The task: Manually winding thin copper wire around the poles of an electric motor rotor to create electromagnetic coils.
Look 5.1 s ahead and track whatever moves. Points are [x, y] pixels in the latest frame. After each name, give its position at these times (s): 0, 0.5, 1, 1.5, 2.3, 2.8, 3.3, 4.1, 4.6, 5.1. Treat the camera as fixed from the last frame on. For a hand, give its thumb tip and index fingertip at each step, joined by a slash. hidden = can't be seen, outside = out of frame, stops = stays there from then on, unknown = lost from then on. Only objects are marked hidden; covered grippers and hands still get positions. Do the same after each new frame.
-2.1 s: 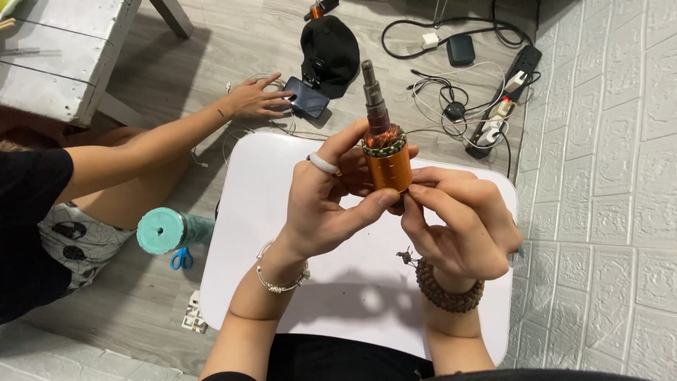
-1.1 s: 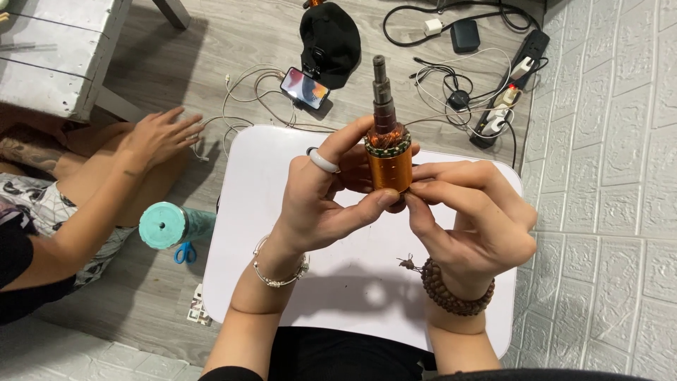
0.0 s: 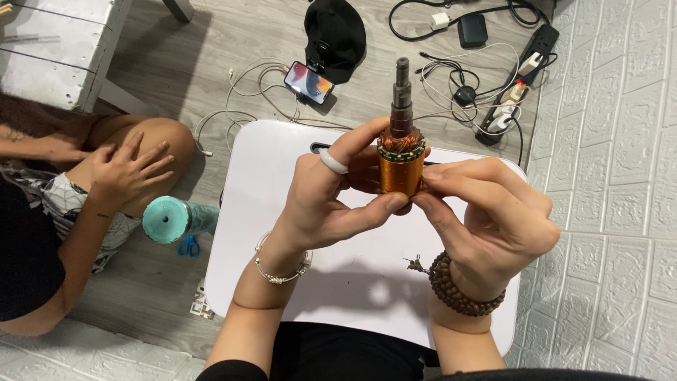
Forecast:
copper-wound motor rotor: [400, 164] [401, 165] [402, 157] [404, 167] [391, 148] [396, 152] [392, 155] [397, 175] stops
left hand: [405, 206]/[397, 122] [405, 203]/[397, 119] [406, 199]/[401, 115] [408, 206]/[403, 121] [391, 190]/[379, 97] [393, 202]/[386, 101] [387, 202]/[386, 104] [391, 238]/[383, 127] [391, 241]/[382, 135] [390, 218]/[381, 126]
right hand: [414, 199]/[436, 179] [415, 195]/[432, 181] [413, 187]/[427, 182] [409, 187]/[429, 185] [402, 193]/[418, 182] [404, 200]/[417, 196] [397, 202]/[417, 193] [405, 220]/[412, 216] [401, 214]/[414, 215] [401, 219]/[425, 209]

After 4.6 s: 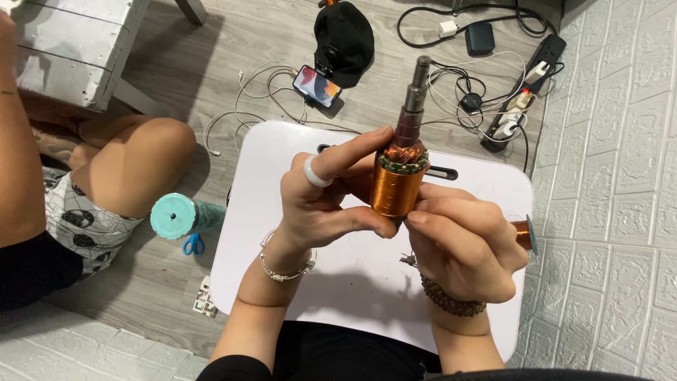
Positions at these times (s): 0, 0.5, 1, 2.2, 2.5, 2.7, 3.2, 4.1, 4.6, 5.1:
copper-wound motor rotor: [398, 181] [396, 179] [403, 179] [399, 168] [397, 171] [394, 168] [384, 177] [387, 181] [386, 176] [379, 162]
left hand: [394, 243]/[385, 137] [392, 220]/[384, 129] [393, 219]/[401, 127] [394, 204]/[389, 123] [383, 199]/[398, 125] [381, 174]/[401, 127] [336, 163]/[372, 126] [381, 211]/[368, 137] [388, 209]/[375, 129] [382, 187]/[369, 115]
right hand: [404, 216]/[417, 217] [403, 220]/[427, 211] [412, 217]/[436, 203] [414, 197]/[426, 188] [414, 186]/[424, 179] [418, 178]/[428, 169] [381, 194]/[404, 157] [378, 196]/[402, 166] [375, 193]/[402, 167] [381, 178]/[393, 165]

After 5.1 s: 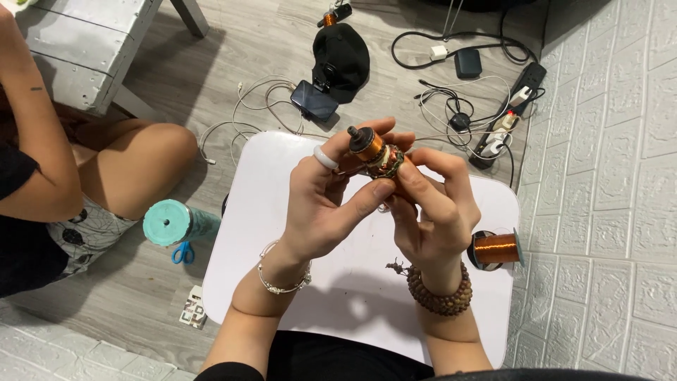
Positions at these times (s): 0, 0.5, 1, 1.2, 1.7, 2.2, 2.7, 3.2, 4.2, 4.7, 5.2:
copper-wound motor rotor: [390, 168] [398, 172] [399, 176] [396, 175] [404, 177] [409, 185] [402, 176] [417, 181] [410, 179] [401, 179] [390, 184]
left hand: [392, 191]/[387, 124] [396, 190]/[389, 118] [397, 201]/[385, 124] [403, 199]/[381, 122] [407, 206]/[392, 138] [392, 200]/[400, 147] [397, 195]/[396, 144] [388, 184]/[403, 147] [372, 186]/[390, 154] [381, 183]/[403, 153] [391, 199]/[385, 155]
right hand: [389, 185]/[403, 172] [403, 195]/[420, 172] [410, 198]/[426, 176] [412, 201]/[423, 177] [434, 197]/[438, 174] [440, 193]/[437, 180] [403, 205]/[434, 174] [442, 208]/[448, 177] [425, 211]/[442, 172] [433, 189]/[428, 162] [386, 215]/[424, 169]

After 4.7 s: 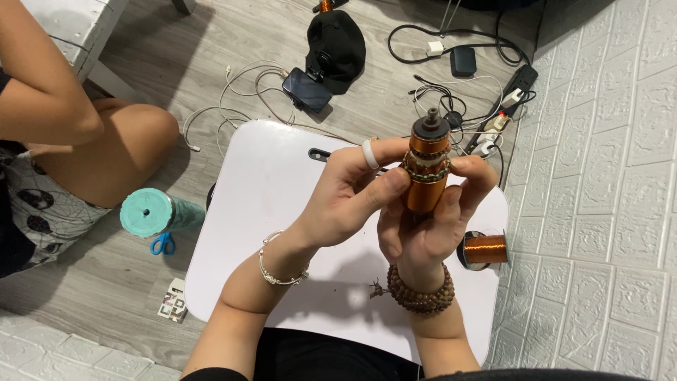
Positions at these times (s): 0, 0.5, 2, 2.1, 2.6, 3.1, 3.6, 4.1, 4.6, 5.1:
copper-wound motor rotor: [425, 178] [416, 182] [424, 177] [421, 173] [440, 183] [437, 173] [442, 174] [418, 176] [411, 189] [414, 188]
left hand: [404, 180]/[429, 151] [416, 198]/[414, 151] [425, 201]/[420, 154] [419, 198]/[415, 154] [419, 188]/[443, 151] [426, 193]/[437, 149] [436, 204]/[440, 150] [421, 201]/[418, 142] [408, 218]/[415, 162] [411, 214]/[426, 164]
right hand: [459, 191]/[457, 163] [407, 213]/[452, 170] [438, 209]/[452, 197] [416, 197]/[442, 190] [447, 210]/[474, 181] [448, 208]/[467, 188] [443, 216]/[445, 194] [409, 193]/[427, 147] [417, 213]/[406, 162] [437, 196]/[401, 171]

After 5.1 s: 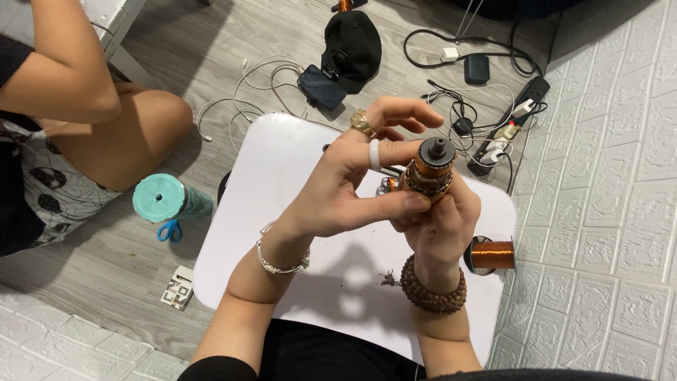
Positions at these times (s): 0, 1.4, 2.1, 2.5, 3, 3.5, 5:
copper-wound motor rotor: [427, 184] [433, 200] [429, 180] [430, 185] [439, 187] [451, 188] [443, 180]
left hand: [424, 209]/[443, 160] [420, 225]/[444, 176] [422, 203]/[448, 155] [416, 199]/[446, 169] [423, 199]/[448, 162] [430, 191]/[454, 147] [428, 179]/[421, 173]
right hand: [449, 193]/[413, 167] [465, 202]/[409, 173] [450, 196]/[396, 182] [456, 191]/[396, 183] [460, 189]/[421, 174] [481, 182]/[419, 193] [466, 185]/[421, 175]

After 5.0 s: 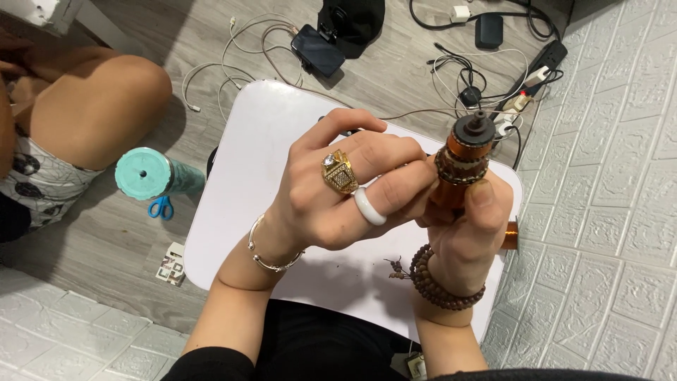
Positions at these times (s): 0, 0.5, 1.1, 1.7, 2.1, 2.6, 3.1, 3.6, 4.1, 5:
copper-wound motor rotor: [457, 178] [456, 181] [454, 188] [463, 184] [467, 191] [457, 203] [464, 205] [437, 195] [433, 205] [465, 175]
left hand: [440, 179]/[432, 174] [429, 182]/[424, 173] [430, 198]/[464, 150] [438, 199]/[466, 151] [454, 220]/[475, 157] [441, 235]/[472, 185] [445, 237]/[474, 191] [436, 227]/[471, 186] [428, 230]/[471, 196] [462, 200]/[465, 194]
right hand: [483, 184]/[431, 167] [482, 191]/[433, 174] [476, 201]/[429, 181] [470, 191]/[432, 174] [463, 187]/[437, 212] [464, 198]/[427, 207] [465, 199]/[420, 212] [463, 200]/[436, 181] [464, 206]/[425, 142] [480, 179]/[440, 201]

